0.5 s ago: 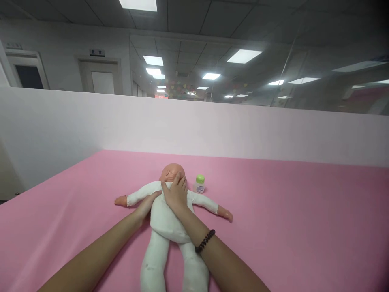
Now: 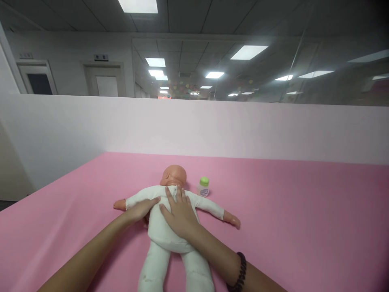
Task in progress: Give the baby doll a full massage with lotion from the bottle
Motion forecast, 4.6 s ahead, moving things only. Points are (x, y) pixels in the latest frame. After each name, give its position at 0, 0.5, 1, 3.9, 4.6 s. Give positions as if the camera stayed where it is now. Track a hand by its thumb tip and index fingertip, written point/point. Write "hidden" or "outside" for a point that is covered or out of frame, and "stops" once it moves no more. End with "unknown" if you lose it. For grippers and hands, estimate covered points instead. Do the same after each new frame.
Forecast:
right hand: (161, 205)/(167, 188) (169, 241)/(161, 215) (187, 242)/(183, 234) (179, 208)/(178, 200) (183, 198)/(180, 194)

